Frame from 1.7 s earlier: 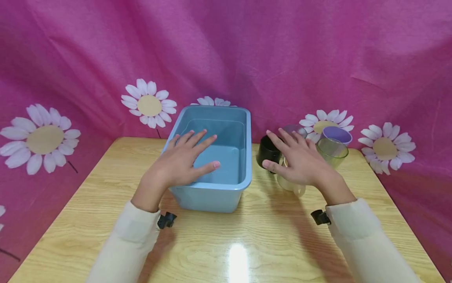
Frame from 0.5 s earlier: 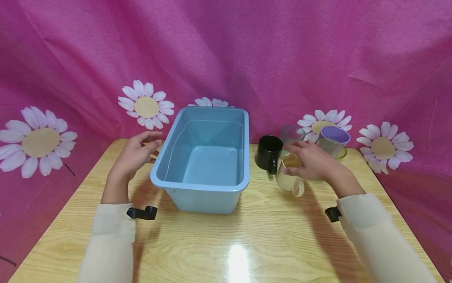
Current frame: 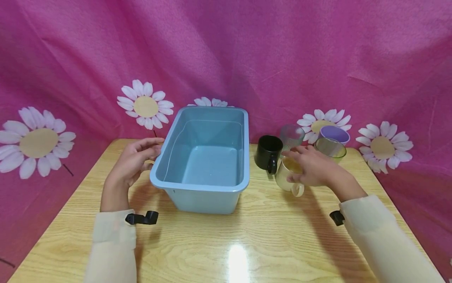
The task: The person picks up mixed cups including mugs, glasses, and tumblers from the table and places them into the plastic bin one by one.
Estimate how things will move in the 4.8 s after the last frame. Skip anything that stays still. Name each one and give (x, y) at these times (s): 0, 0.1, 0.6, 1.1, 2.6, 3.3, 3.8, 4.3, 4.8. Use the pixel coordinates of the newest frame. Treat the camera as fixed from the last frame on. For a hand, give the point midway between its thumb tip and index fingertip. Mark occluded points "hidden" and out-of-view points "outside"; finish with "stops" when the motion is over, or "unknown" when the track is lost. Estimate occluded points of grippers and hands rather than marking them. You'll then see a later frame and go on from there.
cream mug with yellow inside: (289, 173) (289, 173) (288, 173) (288, 174) (289, 149) (262, 126) (234, 124) (218, 131) (215, 144)
right hand: (285, 165) (285, 165) (285, 166) (285, 166) (284, 142) (257, 122) (229, 119) (214, 127) (210, 142)

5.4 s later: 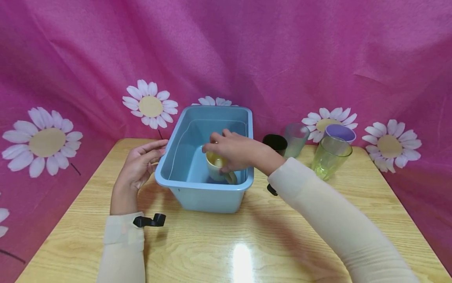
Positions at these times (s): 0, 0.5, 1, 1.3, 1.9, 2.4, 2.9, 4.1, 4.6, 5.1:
cream mug with yellow inside: (220, 164) (219, 172) (221, 176) stops
black mug: (274, 146) (274, 146) (274, 146) (274, 146) (274, 146) (274, 146) (274, 146) (274, 146) (271, 154) (270, 155)
right hand: (215, 163) (216, 173) (218, 174) (216, 175) (214, 174) (217, 155) (250, 123) (264, 143) (265, 147) (266, 148)

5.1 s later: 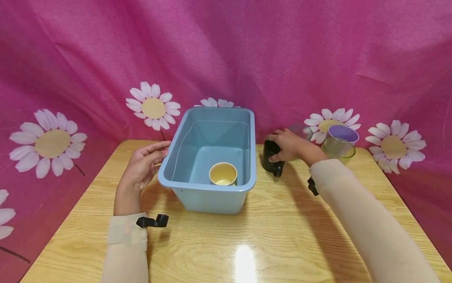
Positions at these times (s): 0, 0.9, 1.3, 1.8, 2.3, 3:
black mug: (273, 156) (272, 157) (274, 154) (279, 145) (285, 136) (290, 119)
right hand: (268, 149) (269, 152) (270, 149) (275, 140) (278, 131) (283, 116)

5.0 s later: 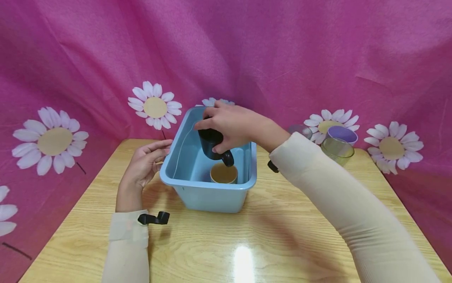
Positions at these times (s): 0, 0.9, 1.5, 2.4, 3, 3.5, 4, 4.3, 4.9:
black mug: (213, 141) (201, 153) (201, 154) (197, 158) (194, 163) (195, 166) (194, 170) (195, 175) (197, 178)
right hand: (208, 140) (197, 152) (196, 152) (192, 155) (190, 161) (190, 168) (192, 173) (194, 177) (194, 179)

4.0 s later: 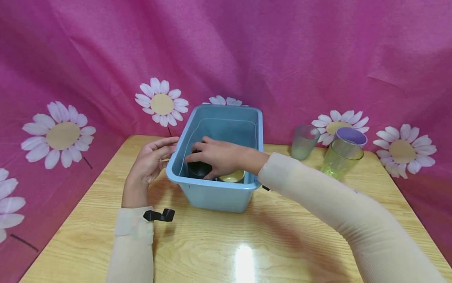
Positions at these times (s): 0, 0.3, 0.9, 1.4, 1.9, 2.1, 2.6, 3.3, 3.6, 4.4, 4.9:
right hand: (198, 171) (200, 175) (200, 177) (204, 175) (206, 172) (207, 163) (236, 138) (288, 127) (292, 130) (296, 137) (295, 136)

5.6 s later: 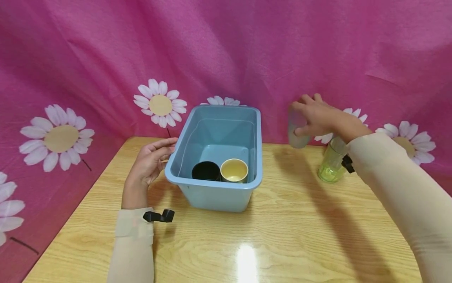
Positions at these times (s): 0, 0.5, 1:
frosted translucent tumbler: (300, 127) (294, 116) (282, 108)
right hand: (292, 120) (284, 108) (270, 99)

